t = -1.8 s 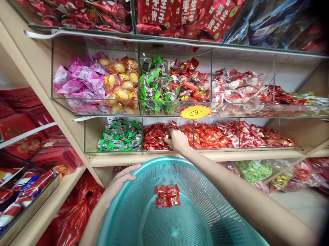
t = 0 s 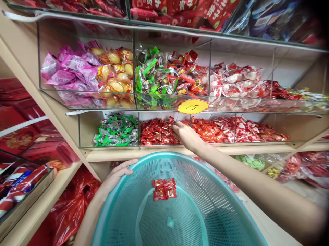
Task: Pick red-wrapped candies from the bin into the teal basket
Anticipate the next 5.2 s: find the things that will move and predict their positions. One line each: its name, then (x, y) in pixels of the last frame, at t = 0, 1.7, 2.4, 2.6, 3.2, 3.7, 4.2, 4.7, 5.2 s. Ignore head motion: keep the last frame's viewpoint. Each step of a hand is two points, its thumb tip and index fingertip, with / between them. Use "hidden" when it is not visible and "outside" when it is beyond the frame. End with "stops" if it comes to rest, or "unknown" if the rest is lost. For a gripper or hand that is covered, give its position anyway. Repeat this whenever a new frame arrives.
teal plastic basket: (174, 204) hidden (169, 193) (170, 196) (171, 196) (171, 195) (171, 195) (171, 198) (171, 200)
red-wrapped candy: hidden (168, 173) (169, 172) (169, 168) hidden hidden hidden (160, 177) hidden
right hand: (175, 133)/(173, 134) (163, 176)/(163, 173) (169, 175)/(169, 174) (169, 173)/(169, 169) (158, 193)/(159, 187) (158, 197)/(159, 191) (159, 198)/(158, 192) (162, 183)/(162, 180) (158, 195)/(160, 190)

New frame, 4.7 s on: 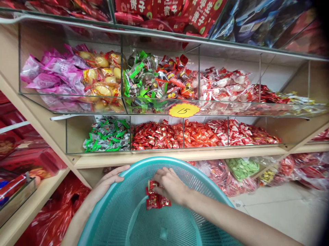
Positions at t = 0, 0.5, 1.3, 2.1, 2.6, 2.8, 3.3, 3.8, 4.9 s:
teal plastic basket: (162, 208) (163, 210) (164, 208) (162, 191) (163, 191) (163, 193) (162, 195) (166, 210) (164, 213)
red-wrapped candy: (152, 184) hidden hidden (160, 188) (160, 188) (160, 188) (160, 188) (160, 188) hidden
red-wrapped candy: hidden hidden hidden hidden hidden hidden hidden (154, 142) (153, 184)
right hand: (154, 191)/(154, 187) (150, 205)/(152, 199) (154, 207)/(154, 198) (157, 137)/(161, 133) (164, 141)/(165, 139) (160, 137)/(161, 135) (150, 136)/(154, 132) (153, 145)/(154, 145) (153, 189)/(151, 183)

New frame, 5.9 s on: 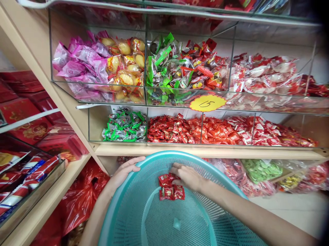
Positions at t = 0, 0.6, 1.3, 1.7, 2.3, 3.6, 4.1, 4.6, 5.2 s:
teal plastic basket: (180, 203) (180, 204) (182, 202) (181, 196) (180, 196) (179, 196) (181, 196) (180, 198) (179, 191)
right hand: (174, 182)/(171, 176) (181, 197)/(184, 191) (180, 133)/(177, 132) (179, 128)/(170, 125) (161, 131)/(163, 129) (160, 128)/(161, 130) (172, 137)/(173, 140) (263, 173)/(256, 169) (179, 129)/(169, 128)

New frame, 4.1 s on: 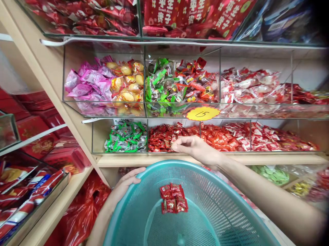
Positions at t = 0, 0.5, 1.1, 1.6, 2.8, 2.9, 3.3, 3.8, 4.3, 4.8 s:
teal plastic basket: (185, 209) (185, 211) (183, 204) (182, 202) (184, 212) (183, 212) (183, 212) (183, 213) (184, 216) (186, 219)
right hand: (173, 148)/(174, 151) (267, 182)/(259, 178) (179, 138)/(170, 137) (173, 138)/(173, 136) (163, 147)/(168, 144) (163, 146)/(168, 145) (162, 149)/(167, 147) (164, 147)/(167, 147) (165, 143)/(167, 145) (170, 171)/(171, 174)

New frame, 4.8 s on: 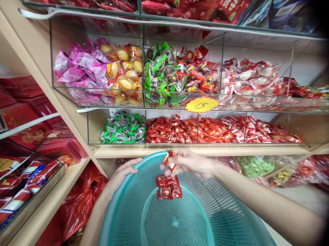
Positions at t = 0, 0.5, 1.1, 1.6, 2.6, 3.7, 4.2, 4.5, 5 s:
red-wrapped candy: (170, 163) (170, 186) (170, 182) (178, 186) (181, 186) stops
red-wrapped candy: hidden hidden hidden hidden hidden (182, 144) (179, 165) (168, 170) (161, 174)
right hand: (168, 160)/(168, 163) (172, 191)/(169, 187) (168, 189)/(169, 182) (177, 195)/(177, 183) (176, 165)/(177, 160) (182, 144)/(182, 140) (180, 166)/(180, 164) (169, 171)/(171, 166) (161, 174)/(161, 174)

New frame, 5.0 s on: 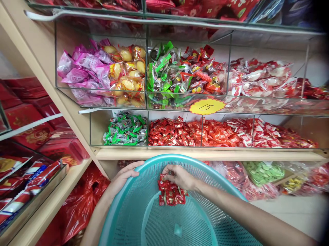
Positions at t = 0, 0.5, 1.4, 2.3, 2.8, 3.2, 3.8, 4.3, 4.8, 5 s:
teal plastic basket: (181, 206) (181, 199) (184, 211) (180, 209) (180, 211) (181, 214) (183, 216) stops
red-wrapped candy: hidden hidden (177, 127) (172, 177) (164, 177) (166, 176) (169, 185) (175, 177) (168, 177) (166, 176)
right hand: (163, 178)/(163, 177) (179, 131)/(177, 133) (175, 132)/(178, 130) (174, 177)/(173, 175) (166, 177)/(166, 176) (166, 177)/(166, 177) (173, 191)/(169, 191) (192, 200)/(185, 194) unknown

